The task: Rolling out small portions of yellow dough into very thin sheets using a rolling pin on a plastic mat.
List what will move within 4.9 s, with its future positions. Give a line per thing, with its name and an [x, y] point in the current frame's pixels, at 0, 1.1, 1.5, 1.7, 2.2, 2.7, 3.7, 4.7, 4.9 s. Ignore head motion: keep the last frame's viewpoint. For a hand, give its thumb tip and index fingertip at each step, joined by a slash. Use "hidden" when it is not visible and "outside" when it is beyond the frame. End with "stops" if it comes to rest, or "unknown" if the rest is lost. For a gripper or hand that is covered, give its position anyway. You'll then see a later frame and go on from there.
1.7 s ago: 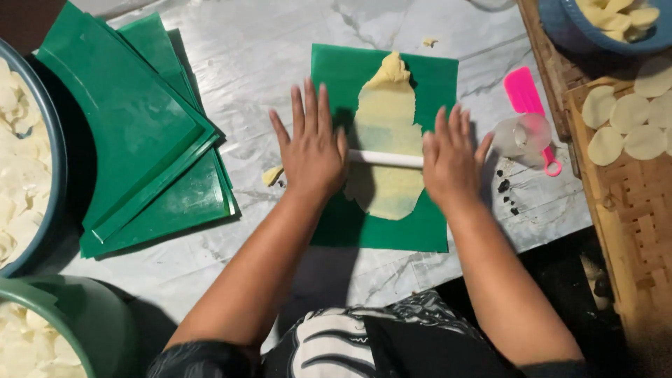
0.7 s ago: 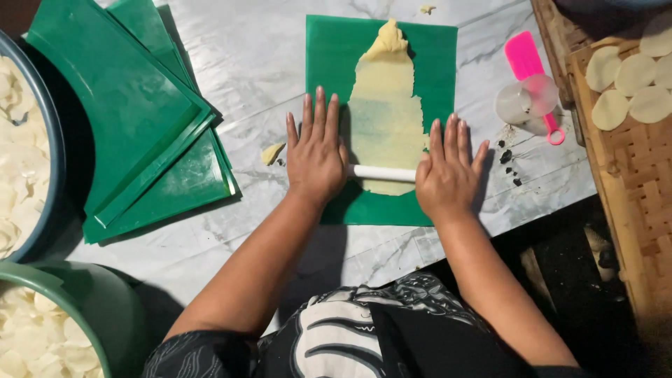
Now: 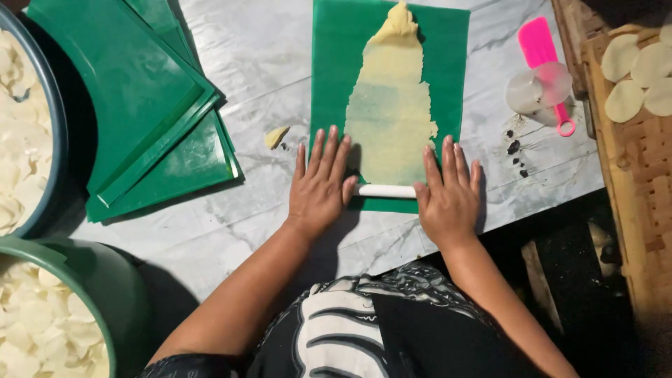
white rolling pin: [386, 191] [393, 48] [390, 40] [389, 33] [396, 29] [393, 31] [396, 30] [387, 2] [384, 4]
lump of yellow dough: [399, 21] [399, 21] [399, 21] [399, 21] [399, 21] [399, 21] [399, 21] outside outside
left hand: [356, 179]/[348, 138] outside [356, 18]/outside outside [362, 35]/[358, 14] [357, 32]/outside [359, 16]/outside outside outside
right hand: [416, 181]/[426, 147] [423, 8]/outside [409, 38]/outside [407, 7]/outside [430, 38]/[435, 7] [419, 61]/[443, 18] [412, 49]/[447, 10] outside outside

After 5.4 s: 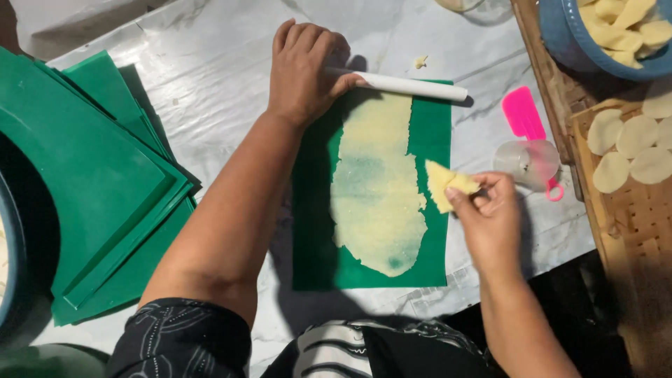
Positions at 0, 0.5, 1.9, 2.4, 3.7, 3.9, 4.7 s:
white rolling pin: [384, 83] [377, 50] [427, 211] [428, 213] [426, 218] [421, 199] [426, 228]
lump of yellow dough: [447, 185] [431, 209] stops
clear plastic cup: [526, 164] [533, 165] [590, 190] stops
left hand: [368, 83]/[339, 52] [334, 62]/[321, 54] [403, 215]/[400, 188] [389, 198]/[382, 160] [386, 196]/[379, 155] [385, 161]/[370, 121] [387, 203]/[378, 164]
right hand: [452, 191]/[475, 180] [497, 178]/[524, 158] [459, 202]/[472, 210] [472, 202]/[474, 207] [464, 210]/[482, 176] [462, 173]/[475, 143] [464, 221]/[481, 188]

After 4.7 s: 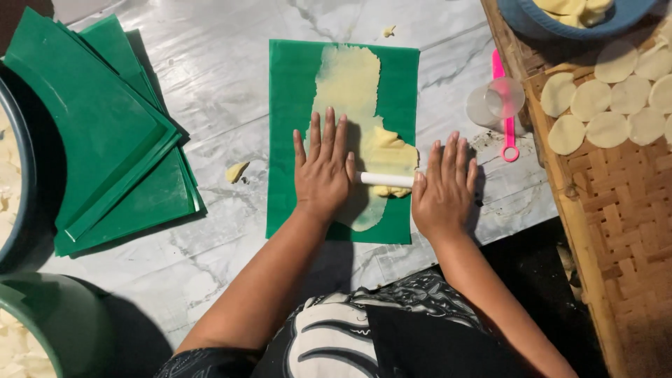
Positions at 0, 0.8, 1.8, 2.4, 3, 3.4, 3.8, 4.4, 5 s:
white rolling pin: [386, 180] [388, 182] [380, 174] [380, 187] [369, 161] [374, 195] [372, 181] [376, 172] [376, 194]
left hand: [351, 155]/[343, 117] [352, 148]/[341, 112] [347, 137]/[332, 101] [343, 177]/[326, 146] [342, 114]/[317, 81] [336, 177]/[333, 142] [339, 149]/[331, 107] [344, 124]/[329, 87] [345, 150]/[322, 115]
right hand: [422, 175]/[436, 142] [414, 192]/[414, 172] [406, 163]/[426, 132] [395, 199]/[423, 160] [386, 150]/[412, 106] [405, 206]/[402, 185] [398, 168]/[422, 136] [403, 149]/[432, 115] [412, 160]/[430, 127]

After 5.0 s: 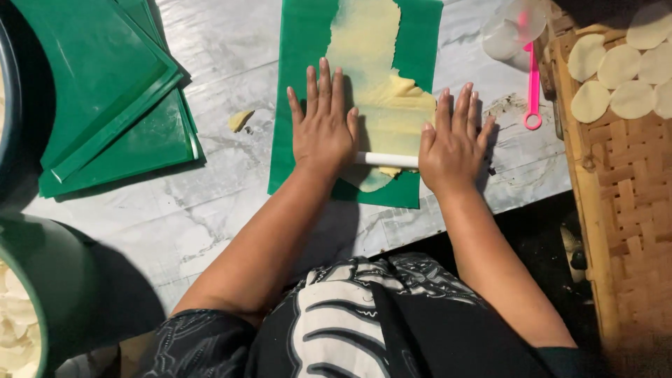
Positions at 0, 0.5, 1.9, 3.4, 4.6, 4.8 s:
white rolling pin: [386, 160] [381, 195] [372, 131] [362, 133] [372, 170] [371, 172]
left hand: [358, 110]/[337, 71] [340, 188]/[348, 176] [336, 101]/[321, 61] [320, 152]/[315, 138] [343, 174]/[343, 138] [336, 175]/[340, 136]
right hand: [426, 126]/[448, 92] [418, 208]/[415, 191] [401, 136]/[408, 107] [387, 196]/[385, 191] [390, 187]/[422, 149] [392, 187]/[421, 150]

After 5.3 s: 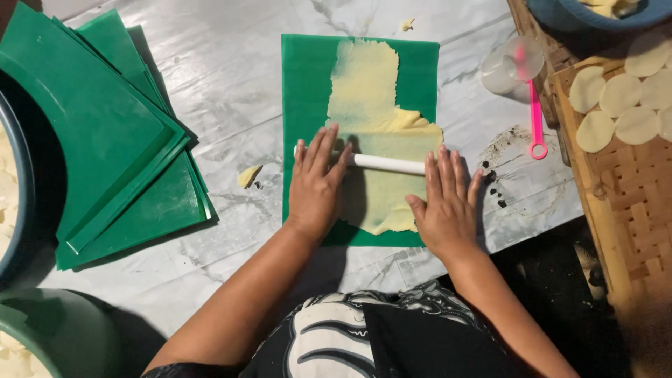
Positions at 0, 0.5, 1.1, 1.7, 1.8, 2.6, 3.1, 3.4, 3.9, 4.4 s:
white rolling pin: [382, 163] [388, 119] [397, 131] [405, 125] [401, 124] [392, 143] [393, 163] [390, 187] [392, 218] [388, 193]
left hand: [348, 168]/[353, 147] [351, 77]/[332, 31] [374, 136]/[372, 118] [372, 119]/[360, 81] [365, 111]/[352, 76] [355, 114]/[346, 65] [363, 106]/[341, 63] [357, 163]/[346, 123] [355, 203]/[348, 165] [347, 157]/[340, 114]
right hand: [406, 194]/[430, 155] [417, 87]/[432, 51] [451, 138]/[442, 125] [423, 149]/[440, 112] [434, 117]/[441, 86] [427, 132]/[449, 94] [432, 129]/[456, 92] [422, 179]/[440, 143] [415, 231]/[430, 195] [421, 174]/[438, 140]

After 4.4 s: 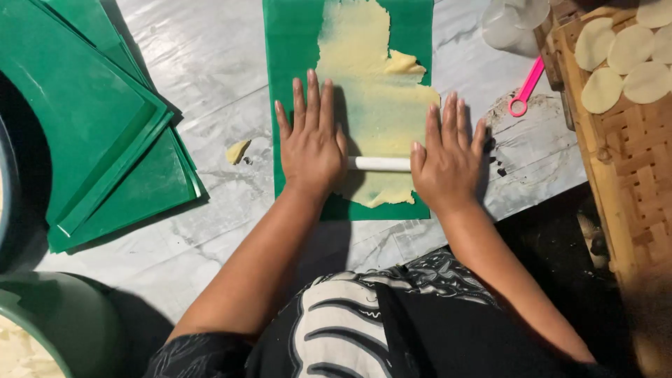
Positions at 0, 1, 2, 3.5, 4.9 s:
white rolling pin: [380, 164] [381, 215] [385, 104] [390, 45] [383, 67]
left hand: [337, 128]/[327, 80] [348, 224]/[348, 194] [347, 61]/[317, 14] [353, 46]/[366, 32] [346, 48]/[334, 8]
right hand: [415, 143]/[432, 105] [425, 220]/[417, 202] [426, 51]/[430, 35] [428, 59]/[416, 31] [407, 64]/[434, 20]

